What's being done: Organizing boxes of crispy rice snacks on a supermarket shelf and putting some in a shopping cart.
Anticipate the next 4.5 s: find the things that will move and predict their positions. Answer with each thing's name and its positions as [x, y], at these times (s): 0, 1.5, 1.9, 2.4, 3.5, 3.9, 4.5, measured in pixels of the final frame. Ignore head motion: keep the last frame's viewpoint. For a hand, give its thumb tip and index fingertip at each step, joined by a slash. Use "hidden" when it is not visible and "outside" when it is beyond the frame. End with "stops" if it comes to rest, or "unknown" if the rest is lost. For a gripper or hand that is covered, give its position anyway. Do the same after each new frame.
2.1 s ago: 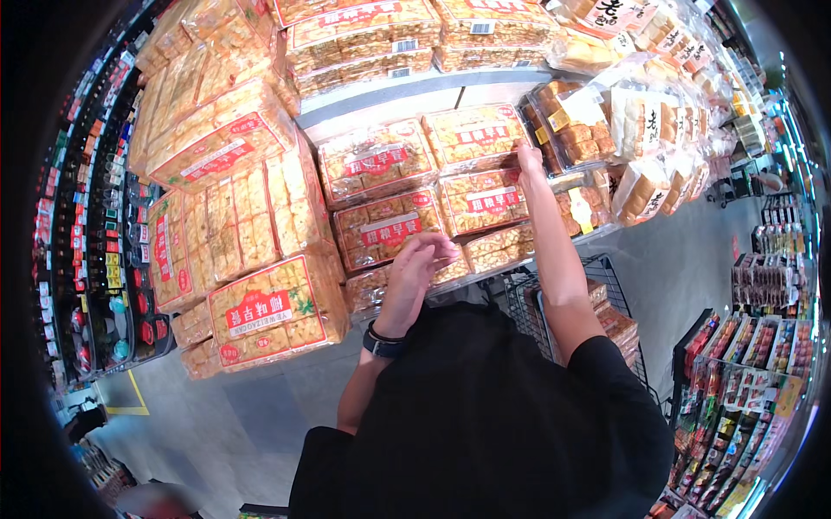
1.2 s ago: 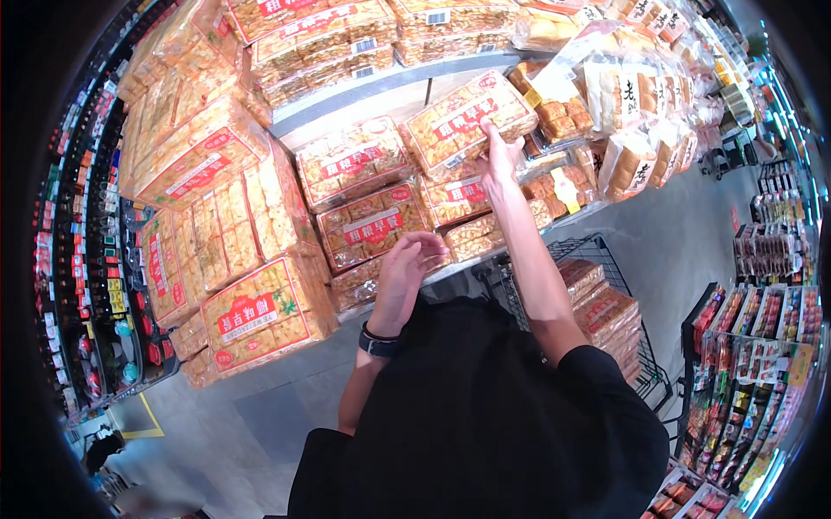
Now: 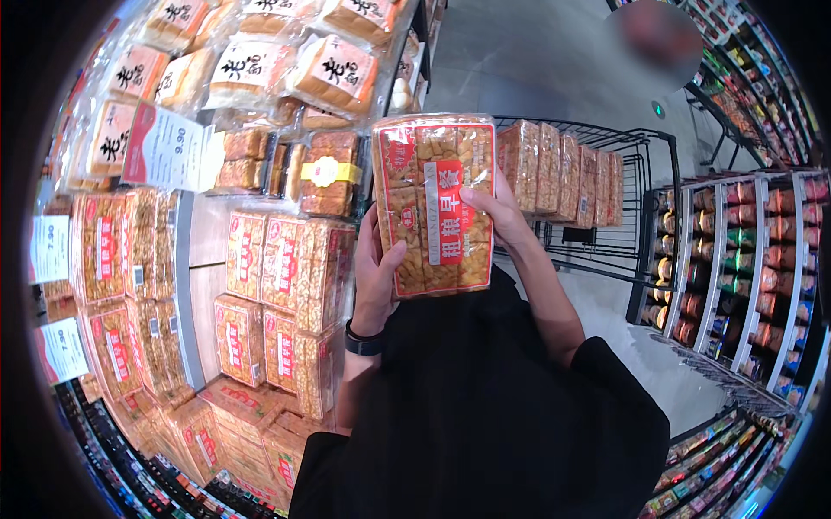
red-labeled crispy rice snack pack: [436, 205] [489, 167] [473, 169] [485, 165] stops
red-labeled crispy rice snack pack: [239, 340] [239, 340] [239, 340] [239, 340] [238, 343] [235, 337] [309, 284]
left hand: [404, 243]/[384, 202] [397, 238]/[403, 224] [381, 248]/[387, 236] [293, 343]/[294, 327] [284, 376]/[283, 365] [278, 372]/[274, 357] [281, 316]/[286, 288]
right hand: [461, 195]/[463, 149] [487, 157]/[497, 130] [464, 148]/[465, 127] [269, 274]/[258, 266] [230, 320]/[241, 312] [233, 316]/[235, 302] [360, 198]/[320, 214]

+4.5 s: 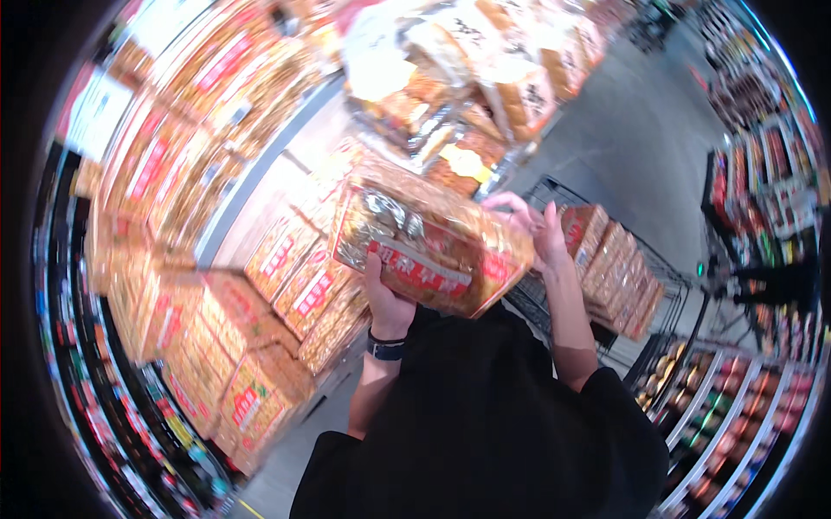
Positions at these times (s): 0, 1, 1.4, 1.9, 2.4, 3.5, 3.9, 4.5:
red-labeled crispy rice snack pack: [428, 244] [658, 313] [624, 274] [493, 235] [266, 234] [271, 258] stops
left hand: [371, 255]/[385, 234] [582, 261]/[585, 255] [575, 258]/[577, 250] [452, 281]/[457, 240] [329, 314]/[336, 286] [319, 311]/[331, 294] stops
right hand: [550, 207]/[481, 195] [670, 317]/[677, 311] [649, 280]/[637, 266] [533, 203]/[500, 196] [266, 234]/[230, 206] [289, 273]/[263, 268] [313, 259]/[277, 239] [306, 253]/[282, 213]

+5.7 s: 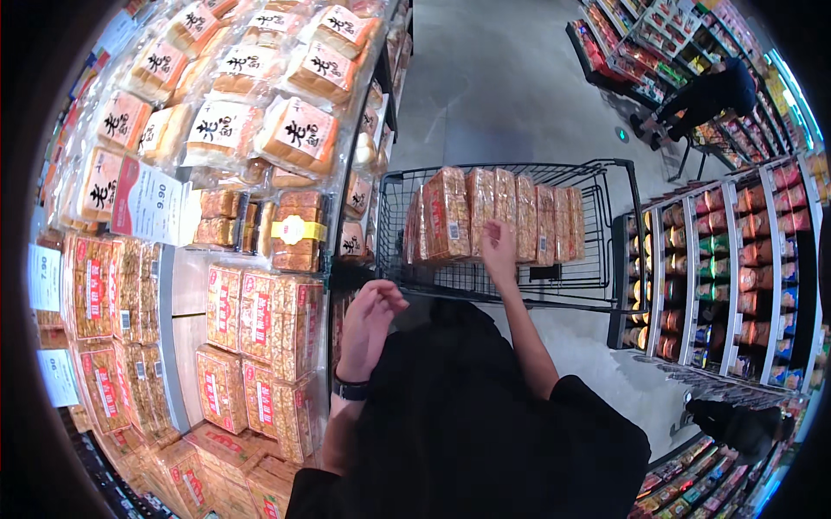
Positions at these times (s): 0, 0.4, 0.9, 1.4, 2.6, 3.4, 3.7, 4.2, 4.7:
red-labeled crispy rice snack pack: [447, 211] [444, 213] [441, 212] [454, 226] [381, 239] [417, 240] [403, 209] [383, 244] [341, 281]
left hand: [371, 292]/[389, 286] [406, 289]/[420, 281] [394, 306]/[406, 294] [399, 281]/[404, 266] [376, 313]/[352, 264] [314, 300]/[332, 231] [373, 325]/[347, 267] [341, 310]/[315, 285] [303, 356]/[281, 333]
right hand: [483, 231]/[487, 221] [439, 209]/[461, 183] [433, 223]/[447, 186] [470, 218]/[466, 188] [471, 222]/[448, 189] [460, 235]/[429, 217] [449, 246]/[427, 209] [484, 198]/[436, 191] [417, 203]/[373, 202]

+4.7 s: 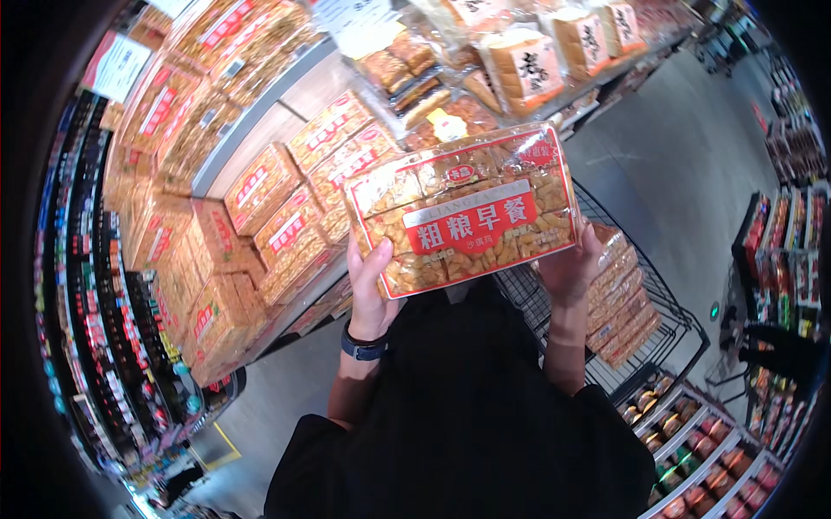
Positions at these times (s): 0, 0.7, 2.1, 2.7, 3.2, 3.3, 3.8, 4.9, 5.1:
red-labeled crispy rice snack pack: [464, 210] [340, 214] [282, 231] stops
red-labeled crispy rice snack pack: [590, 258] [590, 258] [590, 258] [590, 258] [590, 258] [590, 258] [587, 253] [577, 251] [555, 252]
left hand: [382, 242]/[377, 203] [260, 261]/[267, 234] [258, 258]/[257, 243] [297, 233]/[304, 220] [424, 225]/[437, 214] [450, 228]/[462, 218] [480, 234]/[488, 224] [461, 239]/[472, 235] [477, 238]/[487, 230]
right hand: [591, 223]/[552, 182] [378, 178]/[380, 156] [307, 207]/[311, 192] [227, 397]/[232, 413] [512, 480]/[507, 517] [537, 396]/[561, 405] [570, 260]/[604, 265] [580, 255]/[610, 247] [574, 266]/[598, 243]

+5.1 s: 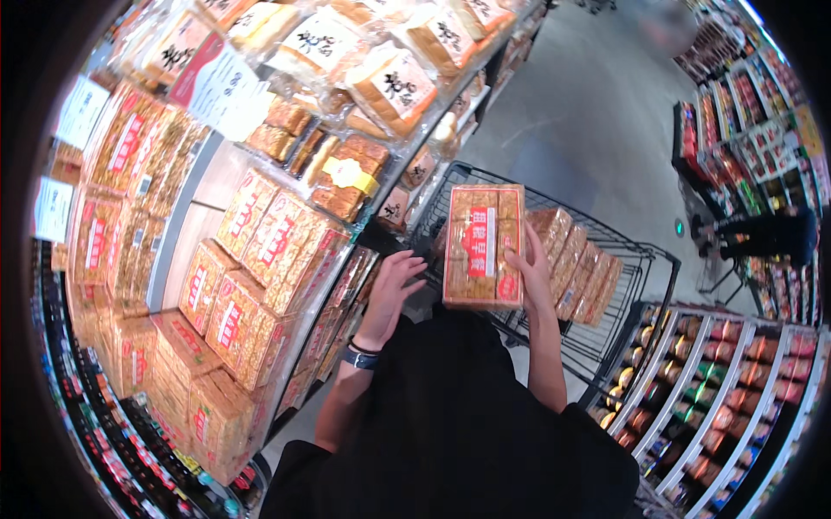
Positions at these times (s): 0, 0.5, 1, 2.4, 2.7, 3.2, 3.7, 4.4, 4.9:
red-labeled crispy rice snack pack: [484, 247] [376, 269] [269, 253] [248, 200] [248, 201] [244, 203] [237, 210] stops
red-labeled crispy rice snack pack: [551, 240] [551, 240] [551, 240] [551, 240] [551, 240] [551, 240] [551, 240] [544, 244] [532, 236]
left hand: [400, 265]/[409, 253] [339, 282]/[338, 261] [259, 323]/[259, 296] [229, 332]/[235, 319] [229, 335]/[233, 321] [233, 328]/[238, 316] [260, 305]/[271, 292] [396, 256]/[412, 248] [393, 273]/[407, 267]
right hand: [505, 252]/[523, 221] [402, 269]/[401, 220] [282, 233]/[283, 210] [253, 197]/[268, 185] [255, 208]/[260, 210] [254, 217]/[254, 217] [310, 231]/[297, 226] [534, 244]/[570, 239] [516, 242]/[545, 216]

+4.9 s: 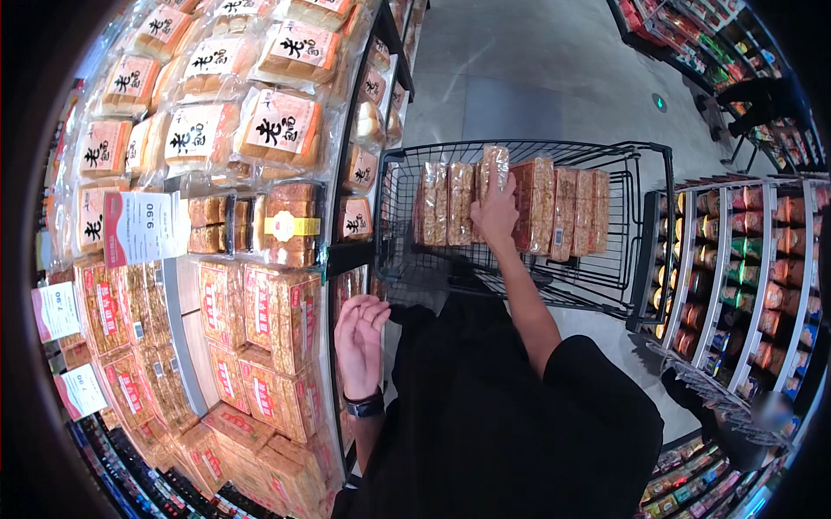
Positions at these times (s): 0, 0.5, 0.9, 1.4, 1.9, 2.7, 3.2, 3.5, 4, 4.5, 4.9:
red-labeled crispy rice snack pack: [493, 191] [477, 218] [361, 277] [314, 314] [267, 309] [257, 295] [264, 304] [272, 288] [270, 296] stops
left hand: [351, 310]/[363, 296] [338, 313]/[349, 299] [349, 342]/[328, 290] [303, 367]/[290, 340] [268, 393]/[258, 371] [257, 371]/[259, 348] [257, 381]/[257, 360] [263, 374]/[266, 352] [259, 377]/[261, 356] [267, 378]/[266, 357] unknown
right hand: [479, 205]/[497, 166] [495, 221]/[510, 181] [380, 301]/[389, 207] [308, 317]/[295, 266] [254, 308]/[265, 264] [254, 331]/[257, 292] [248, 289]/[240, 273] [271, 277]/[268, 256] [237, 288]/[226, 265] [231, 277]/[218, 243] [227, 288]/[213, 268]

